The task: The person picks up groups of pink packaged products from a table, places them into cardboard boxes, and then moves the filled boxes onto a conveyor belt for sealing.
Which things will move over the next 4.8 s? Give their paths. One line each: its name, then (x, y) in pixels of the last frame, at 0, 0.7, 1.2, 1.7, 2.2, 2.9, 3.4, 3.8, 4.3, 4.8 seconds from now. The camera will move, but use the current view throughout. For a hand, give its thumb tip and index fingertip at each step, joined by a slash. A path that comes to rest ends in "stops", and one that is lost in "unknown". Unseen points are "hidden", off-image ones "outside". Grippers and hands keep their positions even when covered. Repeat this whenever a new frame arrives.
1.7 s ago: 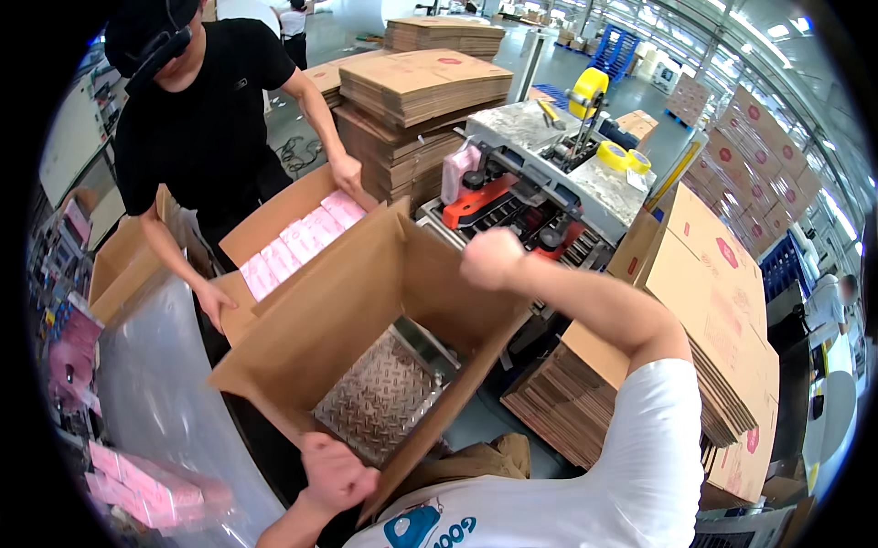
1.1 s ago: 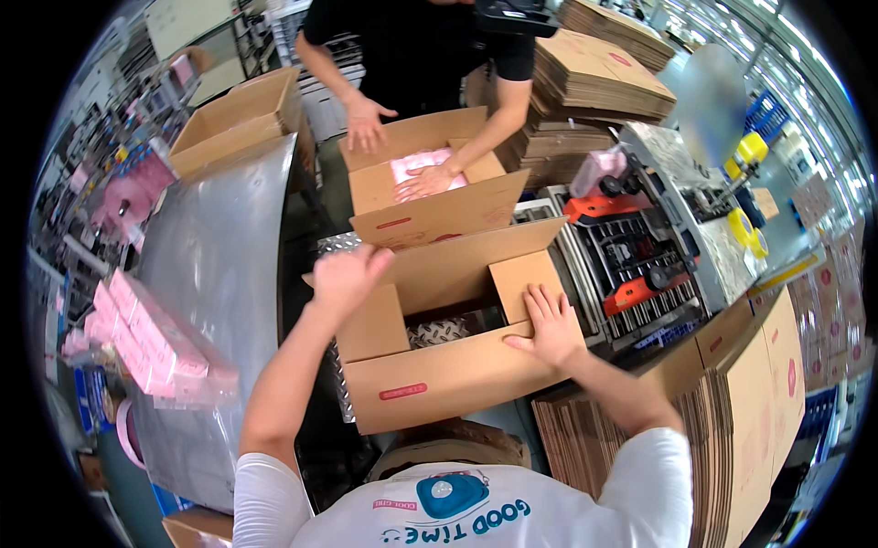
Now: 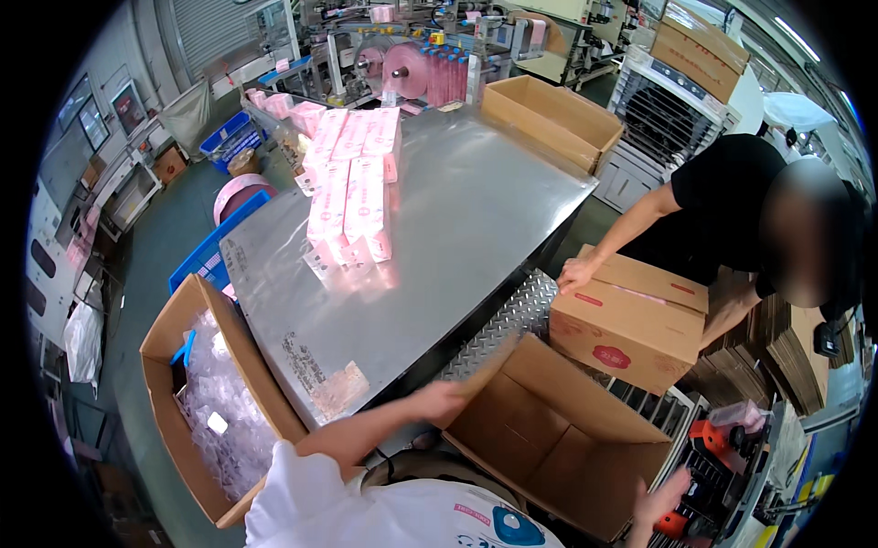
brown cardboard box: (556, 438) (535, 411) stops
bunch of pink tissue packs: (351, 185) (351, 185) (400, 160) (416, 155) (385, 271) (551, 350) (544, 425) (518, 436) (512, 404) (512, 404)
bunch of pink tissue packs: hidden hidden hidden hidden (380, 170) (380, 170) (380, 170) (380, 170) (400, 194) (424, 214)
left hand: (464, 405)/(473, 394) (319, 217)/(316, 219) (390, 162)/(382, 132) (372, 142)/(356, 138) (305, 264)/(309, 259) (419, 324)/(441, 311) (483, 405)/(505, 376) (513, 400)/(517, 390) (370, 215)/(373, 171) (381, 149)/(367, 137)
right hand: (648, 483)/(685, 468) (468, 247)/(485, 229) (460, 178)/(485, 152) (457, 150)/(466, 136) (471, 268)/(487, 265) (615, 484)/(630, 457) (560, 482)/(603, 465) (550, 430)/(574, 426) (449, 244)/(447, 232) (444, 164)/(457, 139)

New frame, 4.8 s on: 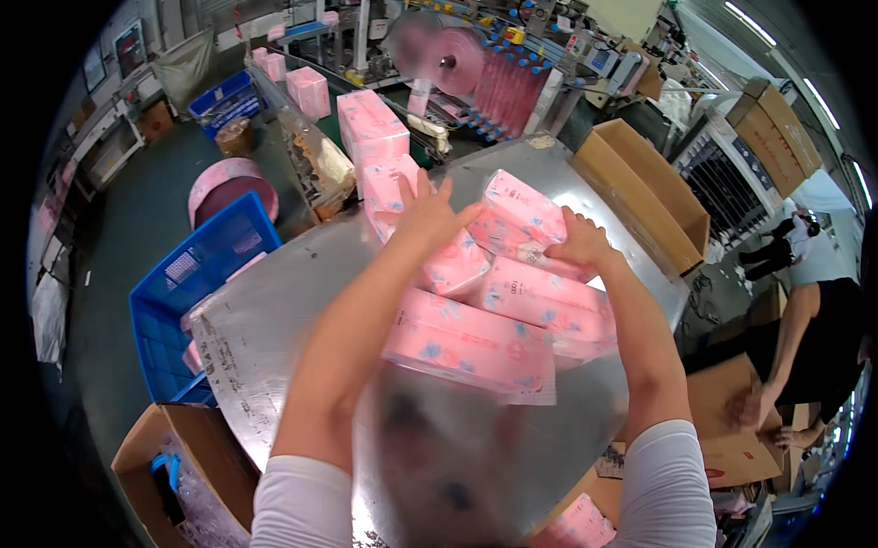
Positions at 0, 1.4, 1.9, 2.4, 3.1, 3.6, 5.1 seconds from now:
bunch of pink tissue packs: (473, 281) (406, 455) (398, 441) (378, 436) (378, 436) (378, 436) (422, 476)
clear plastic adhesive hooks: hidden hidden (240, 520) outside outside outside hidden
left hand: (470, 222)/(439, 184) (269, 542)/(239, 534) (235, 521)/(237, 522) outside outside outside (291, 469)/(303, 460)
right hand: (550, 256)/(566, 214) (542, 399)/(545, 359) (525, 425)/(523, 394) outside/(514, 545) (620, 544)/(617, 534) (610, 547)/(607, 537) (540, 433)/(529, 429)

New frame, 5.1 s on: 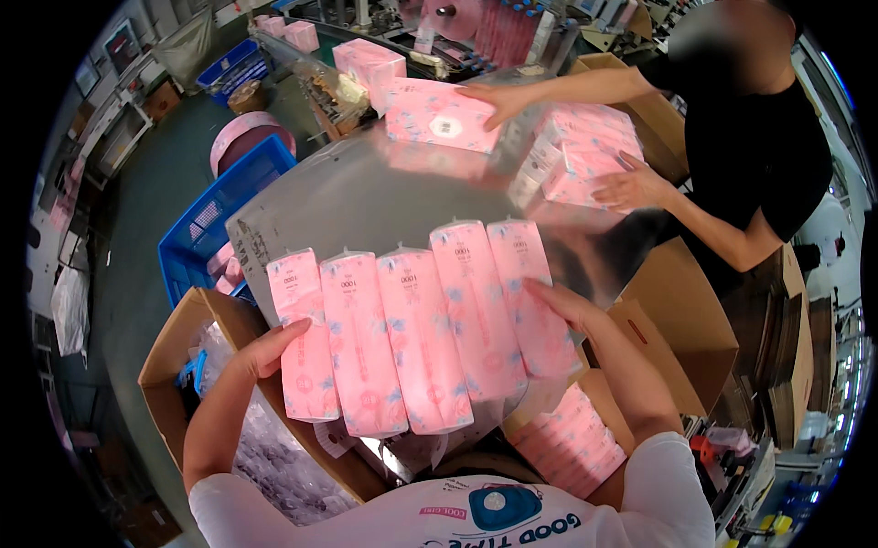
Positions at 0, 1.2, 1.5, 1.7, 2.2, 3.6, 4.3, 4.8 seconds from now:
brown cardboard box: (569, 438) (569, 438) (569, 438) (569, 438) (602, 453) (621, 475) (678, 469) (716, 501)
bunch of pink tissue packs: (423, 332) (607, 464) (594, 465) (582, 457) (611, 467) (636, 462) hidden hidden
left hand: (307, 321)/(319, 324) (573, 424)/(586, 391) (578, 441)/(614, 410) (572, 428)/(592, 398) (548, 423)/(539, 424) (621, 413)/(615, 397) (651, 439)/(655, 412) (619, 471)/(615, 452)
right hand: (525, 286)/(519, 295) (614, 515)/(635, 507) (599, 471)/(631, 467) (595, 476)/(616, 466) (634, 505)/(652, 497) (621, 510)/(630, 529) (683, 471)/(695, 468) (703, 516)/(700, 510)

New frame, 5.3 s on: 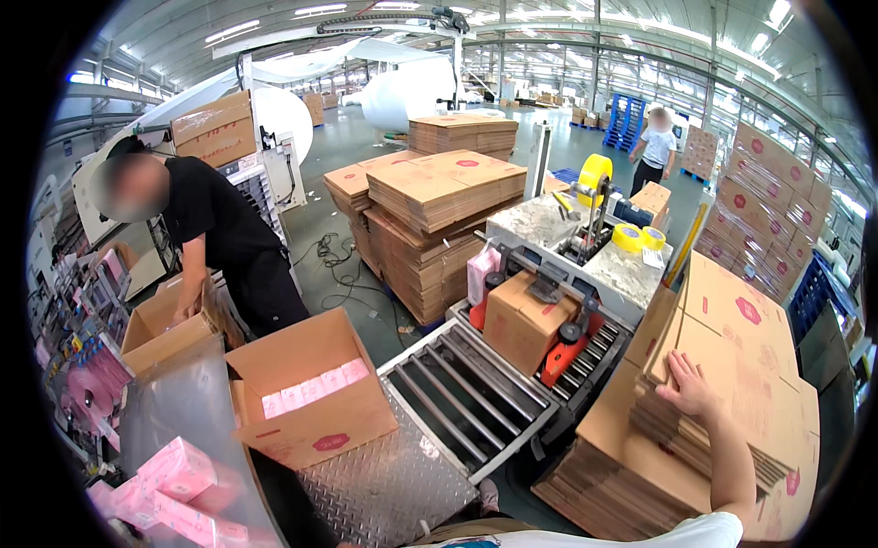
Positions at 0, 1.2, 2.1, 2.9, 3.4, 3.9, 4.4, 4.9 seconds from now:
brown cardboard box: (734, 356) (545, 355) (388, 445) (407, 471) (381, 484) (406, 472) (372, 492) (299, 524)
left hand: (368, 535)/(360, 539) (363, 498)/(309, 459) (385, 539)/outside (367, 477)/(335, 454) (305, 532)/(295, 521) (345, 532)/(332, 529) outside unknown
right hand: (663, 390)/(673, 355) (846, 281)/(787, 250) (481, 357)/(490, 354) (459, 404)/(464, 384) (469, 401)/(463, 409) (459, 404)/(442, 365) (414, 422)/(420, 409) (191, 525)/(170, 517)

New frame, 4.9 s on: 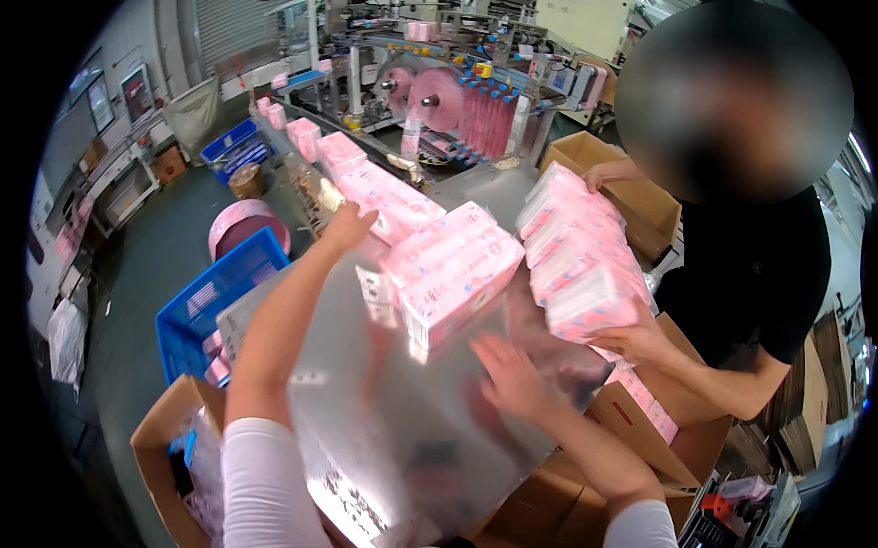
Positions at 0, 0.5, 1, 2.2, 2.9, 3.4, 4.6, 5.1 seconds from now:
bunch of pink tissue packs: (439, 260) (443, 264) (321, 378) (393, 399) (607, 535) (573, 530) (558, 526) (558, 526)
clear plastic adhesive hooks: hidden hidden hidden hidden hidden hidden (197, 500) (465, 508)
left hand: (379, 215)/(365, 211) (433, 232)/(431, 216) (316, 444)/(301, 419) (297, 393)/(310, 397) (529, 537)/(538, 515) (389, 498)/(390, 479) (211, 500)/(220, 507) (448, 503)/(455, 509)
right hand: (486, 378)/(477, 343) (544, 338)/(557, 306) (412, 342)/(413, 307) (512, 368)/(511, 376) outside (583, 540)/(616, 522) (553, 480)/(556, 470) (484, 518)/(473, 487)

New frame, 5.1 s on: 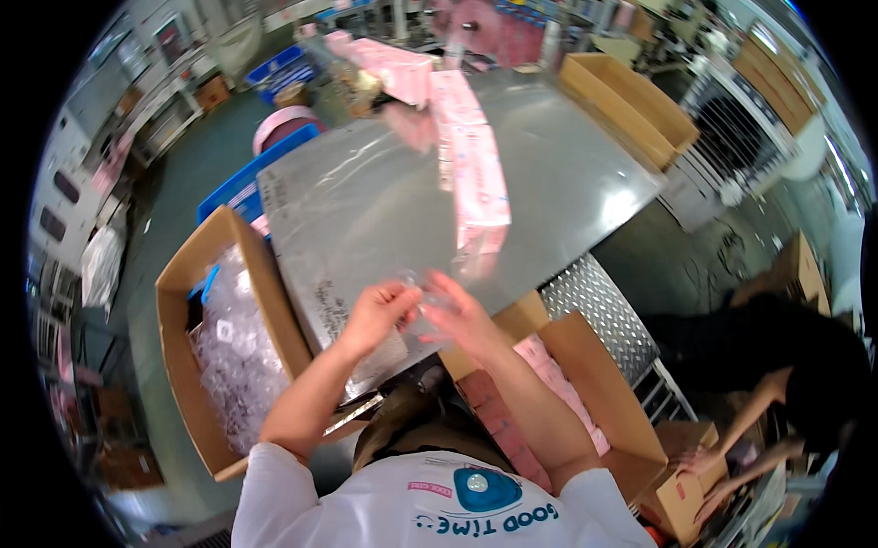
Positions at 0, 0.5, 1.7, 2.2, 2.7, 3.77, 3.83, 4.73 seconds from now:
bunch of pink tissue packs: (464, 151) (464, 151) (469, 175) (341, 199) (356, 206) (538, 289) (564, 323) (548, 434)
clear plastic adhesive hooks: (423, 299) (550, 363) hidden hidden hidden hidden hidden hidden
left hand: (407, 287)/(414, 299) (323, 270)/(334, 272) (434, 153)/(424, 150) (328, 240)/(308, 210) (328, 244)/(316, 204) (408, 202)/(422, 205) (438, 234)/(458, 229) (539, 397)/(571, 371)
right hand: (436, 309)/(436, 283) (572, 360)/(558, 351) (534, 185)/(561, 151) (446, 122)/(454, 83) (423, 141)/(435, 109) (643, 364)/(641, 354) (655, 424)/(656, 406) (581, 434)/(616, 436)

